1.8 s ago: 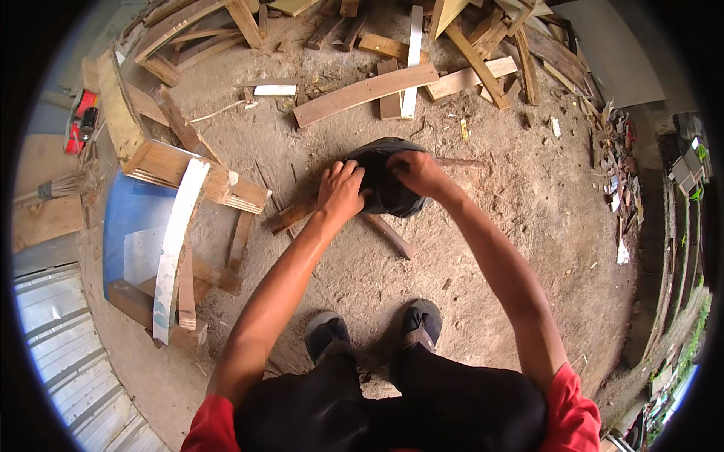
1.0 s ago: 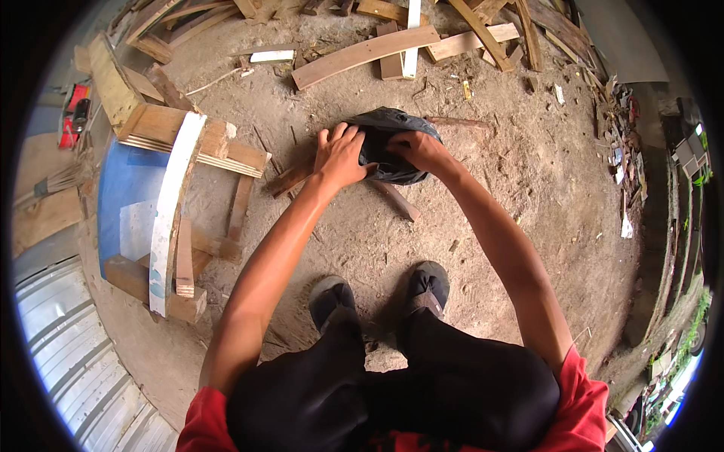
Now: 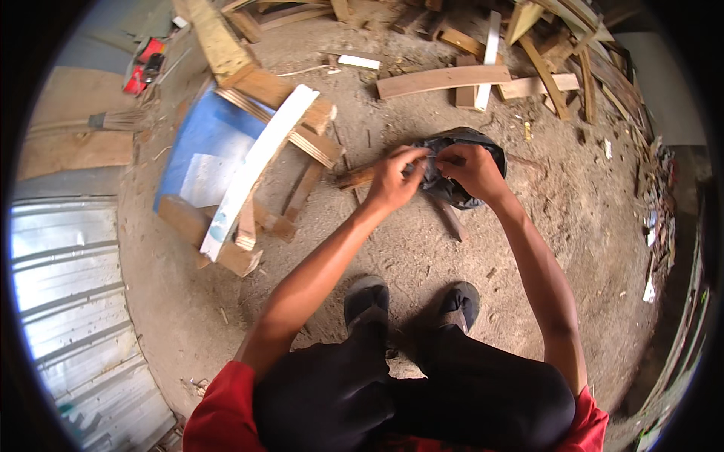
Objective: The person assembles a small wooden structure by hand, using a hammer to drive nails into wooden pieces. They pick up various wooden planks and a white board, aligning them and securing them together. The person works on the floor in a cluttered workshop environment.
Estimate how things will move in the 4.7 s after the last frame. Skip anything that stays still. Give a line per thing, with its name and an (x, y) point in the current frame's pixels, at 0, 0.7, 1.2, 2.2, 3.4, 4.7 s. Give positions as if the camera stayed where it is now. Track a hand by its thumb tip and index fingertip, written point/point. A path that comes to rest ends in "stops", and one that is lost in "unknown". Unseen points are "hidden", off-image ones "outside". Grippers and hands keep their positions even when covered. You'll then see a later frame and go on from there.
small metal nail: (434, 158) (306, 80) (295, 78) (303, 76) (299, 70) (289, 88)
left hand: (425, 163)/(426, 149) (282, 122)/(256, 90) (301, 128)/(282, 108) (303, 119)/(276, 103) (291, 99)/(294, 90) (300, 95)/(291, 94)
right hand: (442, 167)/(440, 160) (319, 89)/(312, 78) (308, 85)/(302, 69) (315, 78)/(309, 55) (309, 70)/(308, 56) (297, 89)/(293, 76)

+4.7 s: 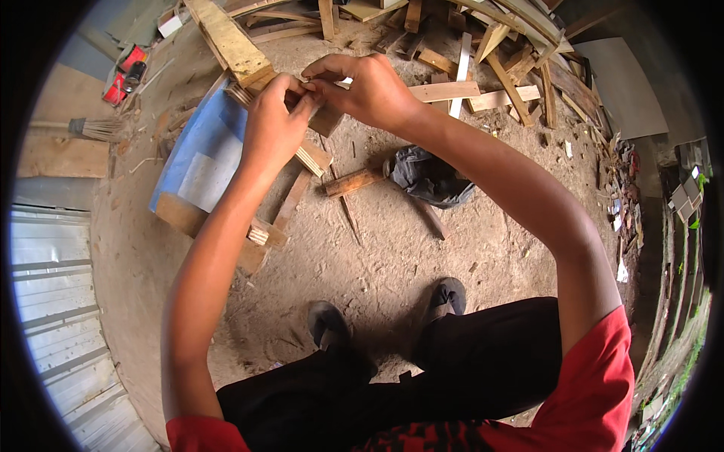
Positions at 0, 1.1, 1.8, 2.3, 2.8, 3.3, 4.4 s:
white wooden slat: hidden (273, 156) (273, 161) (276, 162) stops
wooden-handled claw hammer: (424, 211) (424, 211) (415, 187) (437, 83) (368, 100) (390, 73) (351, 82)
right hand: (317, 88)/(313, 76) (365, 168)/(381, 170) (417, 206)/(431, 200) (454, 152)/(448, 166) (419, 136)/(420, 158) (394, 120)/(399, 142) (343, 79)/(338, 96)

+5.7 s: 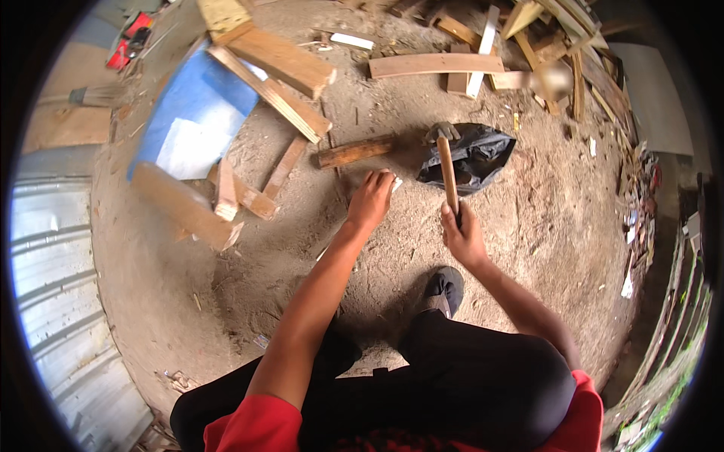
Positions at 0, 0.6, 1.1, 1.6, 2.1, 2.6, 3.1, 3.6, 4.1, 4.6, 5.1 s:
wooden-handled claw hammer: (448, 175) (425, 211) (418, 218) (418, 218) (421, 220) (421, 222) (415, 220) (446, 209) (449, 224) stops
wooden frame with yellowish beam: (232, 26) (232, 26) (232, 26) (232, 26) (232, 26) (232, 26) (232, 26) (232, 26) (232, 26) (232, 26) (249, 26)
left hand: (391, 185)/(389, 178) (391, 188)/(390, 187) (390, 188)/(389, 187) (391, 188)/(390, 187) (392, 186)/(390, 181) (390, 187)/(390, 181) (388, 187)/(388, 180) (388, 186)/(388, 179) (321, 141)/(331, 140) (253, 64)/(279, 71) (211, 15)/(222, 45)
right hand: (443, 207)/(445, 218) (428, 245)/(429, 254) (428, 248)/(433, 252) (427, 247)/(434, 250) (425, 248)/(432, 251) (427, 249)/(432, 249) (425, 250)/(431, 250) (447, 236)/(449, 239) (457, 248)/(469, 234) (346, 112)/(366, 91) (289, 54)/(320, 62)

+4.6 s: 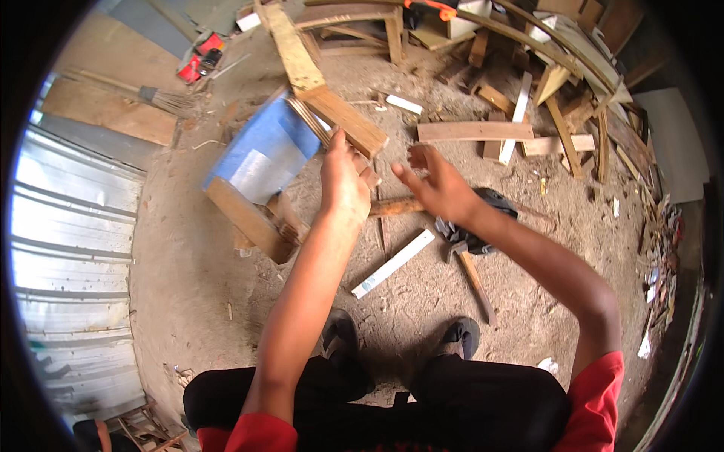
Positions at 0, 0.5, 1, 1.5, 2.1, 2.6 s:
wooden frame with yellowish beam: (309, 86) (332, 80) (320, 79) (319, 75) (318, 66) (318, 66)
left hand: (334, 118)/(351, 125) (297, 62)/(302, 88) (305, 71)/(301, 86) (351, 140)/(368, 88) (350, 134)/(351, 85) (348, 126)/(346, 91)
right hand: (402, 169)/(420, 153) (360, 111)/(384, 120) (349, 109)/(382, 125) (397, 88)/(394, 113) (508, 162)/(516, 154) (569, 173)/(588, 165)

